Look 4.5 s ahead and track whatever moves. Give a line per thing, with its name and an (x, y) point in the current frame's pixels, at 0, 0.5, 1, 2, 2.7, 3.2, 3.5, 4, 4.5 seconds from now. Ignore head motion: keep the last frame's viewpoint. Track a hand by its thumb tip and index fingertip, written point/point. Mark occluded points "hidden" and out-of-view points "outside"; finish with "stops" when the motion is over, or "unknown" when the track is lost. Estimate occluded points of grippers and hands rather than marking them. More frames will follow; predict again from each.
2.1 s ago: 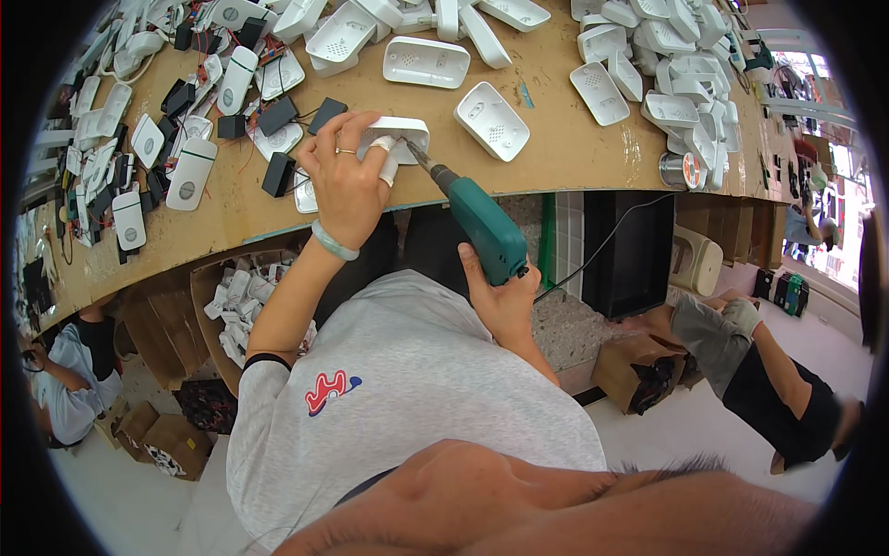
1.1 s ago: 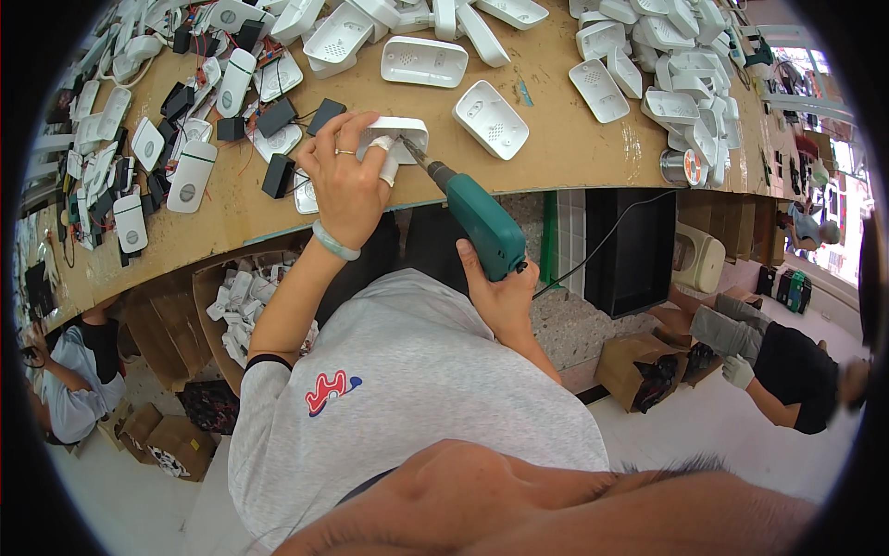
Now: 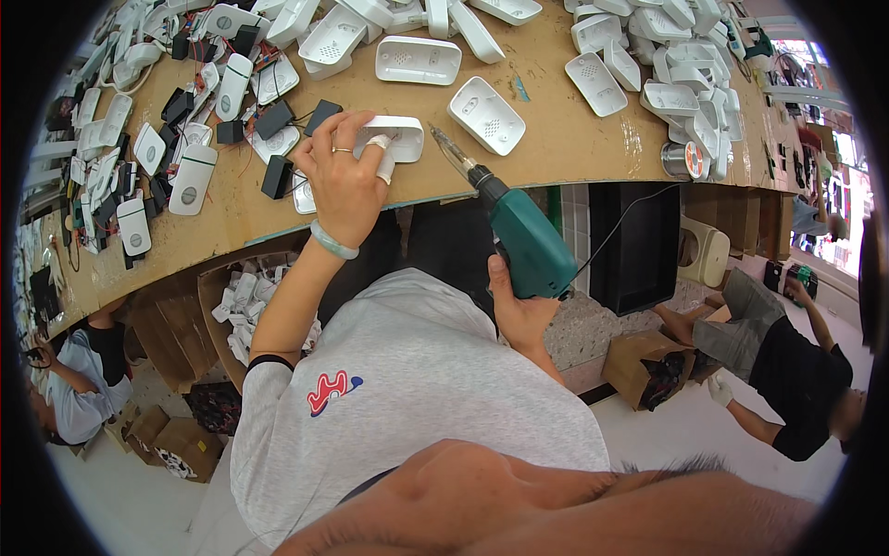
green soldering gun: (528, 239) (536, 238) (552, 236) (496, 245) (476, 221) (475, 220) (476, 221) (477, 224) (498, 241)
left hand: (371, 165)/(377, 151) (368, 166)/(375, 153) (321, 229)/(325, 203) (374, 149)/(369, 136) (380, 152)/(375, 153) stops
right hand: (488, 257)/(499, 246) (497, 256)/(517, 241) (509, 254)/(524, 241) (467, 266)/(488, 248) (455, 241)/(477, 224) (454, 241)/(477, 224) (455, 240)/(476, 226) (458, 243)/(481, 227) (467, 261)/(490, 243)

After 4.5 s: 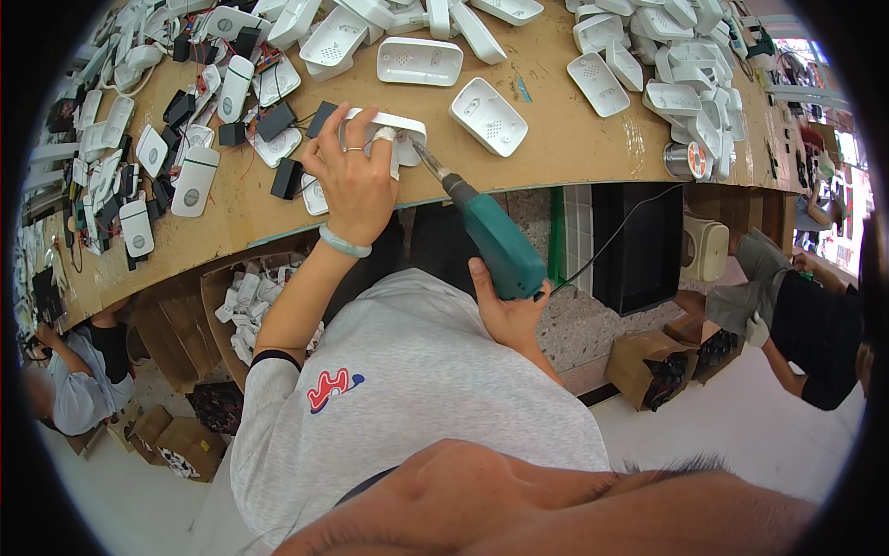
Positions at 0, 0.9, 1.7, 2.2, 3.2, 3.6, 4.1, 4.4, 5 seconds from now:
green soldering gun: (500, 242) (547, 237) (575, 222) (604, 221) (588, 210) (555, 215) (524, 212) (512, 199) (503, 191)
white plastic casing shell: (388, 136) (355, 150) hidden hidden hidden hidden hidden hidden hidden
white cover with circuit board and wired black box: (315, 196) (283, 222) hidden hidden hidden hidden hidden hidden hidden
white plastic casing shell: (335, 38) (335, 38) (335, 38) (332, 38) (373, 131) (373, 131) (373, 131) (379, 123) (375, 121)
white cover with circuit board and wired black box: hidden hidden hidden hidden (199, 150) (257, 169) (299, 200) (324, 198) (324, 198)
left hand: (379, 156)/(379, 153) (348, 159)/(336, 146) (261, 334)/(257, 350) (342, 79)/(342, 70) (191, 80)/(191, 63) (308, 166)/(294, 146) (366, 171)/(361, 158) (372, 149)/(369, 143) (358, 150)/(361, 139)
right hand: (470, 262)/(492, 244) (499, 255)/(512, 239) (533, 232)/(549, 217) (558, 227)/(572, 214) (542, 219)/(556, 205) (514, 235)/(532, 214) (492, 236)/(498, 232) (487, 226)/(500, 211) (481, 219)/(496, 202)

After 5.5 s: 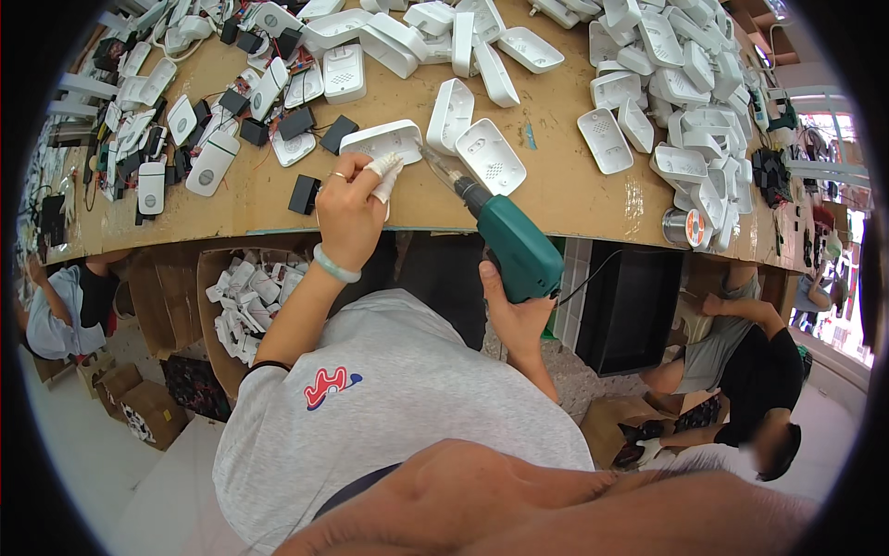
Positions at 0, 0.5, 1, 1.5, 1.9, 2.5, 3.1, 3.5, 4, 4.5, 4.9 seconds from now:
green soldering gun: (517, 245) (491, 226) (484, 216) (482, 214) (481, 215) (485, 220) (519, 245) (535, 248) (512, 240) (498, 227) (488, 218)
left hand: (388, 174)/(387, 161) (373, 168)/(375, 153) (374, 160)/(375, 151) (376, 161)/(376, 152) (373, 166)/(377, 148) (371, 168)/(377, 148) (372, 165)/(377, 148) (389, 199)/(392, 181) (377, 167)/(376, 153) (378, 163)/(377, 144) (384, 152)/(378, 141)
right hand: (483, 262)/(492, 256) (465, 248)/(485, 231) (462, 238)/(479, 227) (460, 236)/(477, 223) (460, 237)/(476, 226) (463, 243)/(481, 232) (482, 266)/(495, 256) (496, 268)/(508, 259) (478, 261)/(490, 257) (468, 250)/(486, 234) (461, 241)/(479, 225)

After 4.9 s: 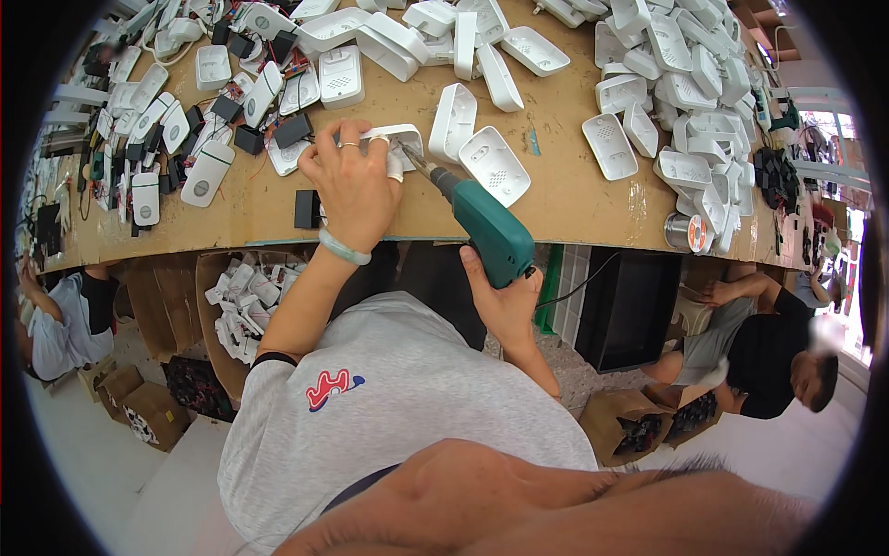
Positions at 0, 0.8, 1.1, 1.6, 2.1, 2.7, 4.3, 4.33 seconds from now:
green soldering gun: (490, 228) (482, 218) (483, 218) (488, 219) (493, 212) (492, 213) (550, 238) (557, 239)
white cover with circuit board and wired black box: (325, 215) hidden hidden hidden hidden hidden (381, 200) (381, 202)
left hand: (384, 160)/(378, 149) (382, 166)/(380, 150) (383, 165)/(381, 149) (382, 165)/(381, 148) (382, 165)/(381, 148) (386, 162)/(382, 149) (368, 178)/(361, 157) (371, 179)/(363, 159)
right hand: (464, 251)/(481, 234) (459, 241)/(477, 229) (459, 242)/(477, 231) (462, 241)/(473, 233) (465, 235)/(472, 249) (464, 235)/(473, 247) (509, 260)/(516, 248) (513, 260)/(521, 247)

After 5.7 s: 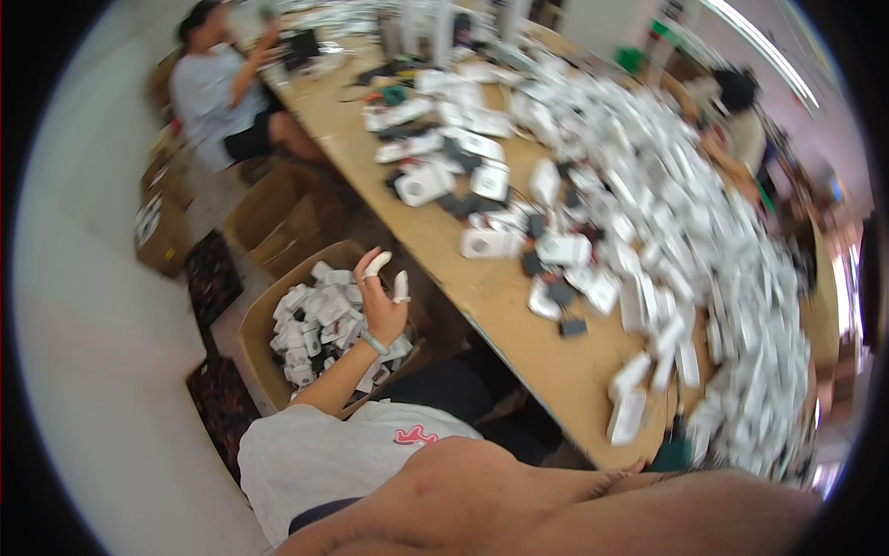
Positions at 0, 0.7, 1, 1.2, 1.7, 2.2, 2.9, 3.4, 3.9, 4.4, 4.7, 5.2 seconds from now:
green soldering gun: (672, 452) (674, 453) (676, 436) (678, 432) (649, 478) (645, 473) (636, 453) (649, 425) (643, 446) (632, 466) (629, 463) hidden
white plastic casing shell: hidden (641, 300) (617, 305) (606, 340) (560, 361) stops
white cover with circuit board and wired black box: (564, 250) (564, 250) (564, 250) (564, 250) (564, 250) (549, 227) (498, 224) (492, 241) (478, 242) (485, 317) (476, 312) (487, 326)
left hand: (401, 274)/(385, 256) (634, 291)/(639, 285) (607, 294)/(618, 281) (585, 336)/(590, 324) (558, 305)/(568, 293) (578, 240)/(567, 208) (486, 201)/(495, 197) (490, 216)/(493, 211) (517, 262)/(527, 248) (519, 339)/(542, 327) (521, 333)/(527, 321) (528, 341)/(530, 328)
right hand: (640, 460)/(641, 455) (626, 483)/(629, 476) (639, 465)/(618, 475) (639, 460)/(616, 469) (623, 468)/(624, 464) (619, 462)/(626, 459) (607, 447)/(611, 443) (607, 446)/(610, 441) (609, 451)/(614, 446) (606, 458)/(611, 455) (598, 455)/(606, 452) (621, 428)/(605, 437)

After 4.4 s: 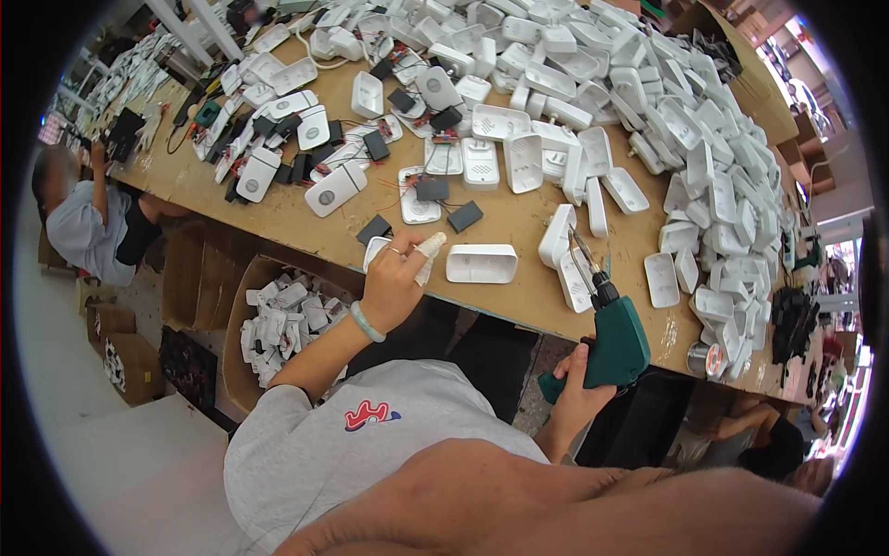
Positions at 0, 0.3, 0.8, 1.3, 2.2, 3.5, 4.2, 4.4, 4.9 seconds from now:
green soldering gun: (618, 341) (613, 338) hidden hidden hidden (582, 365) (526, 340) (526, 333) (524, 329)
white plastic casing shell: (481, 264) (481, 264) (481, 264) (481, 264) (474, 264) (487, 245) stops
left hand: (427, 261)/(440, 238) (425, 254)/(424, 240) (439, 258)/(432, 245) (452, 258)/(446, 232) (458, 273)/(453, 258) (471, 270)/(471, 257) (456, 263)/(455, 246) stops
right hand: (583, 344)/(589, 336) (573, 342)/(583, 335) (589, 301)/(579, 316) (571, 279)/(567, 286) (553, 257)/(550, 263) (546, 363)/(562, 358) (502, 352)/(519, 345) (500, 345)/(518, 339) (501, 342)/(517, 336)

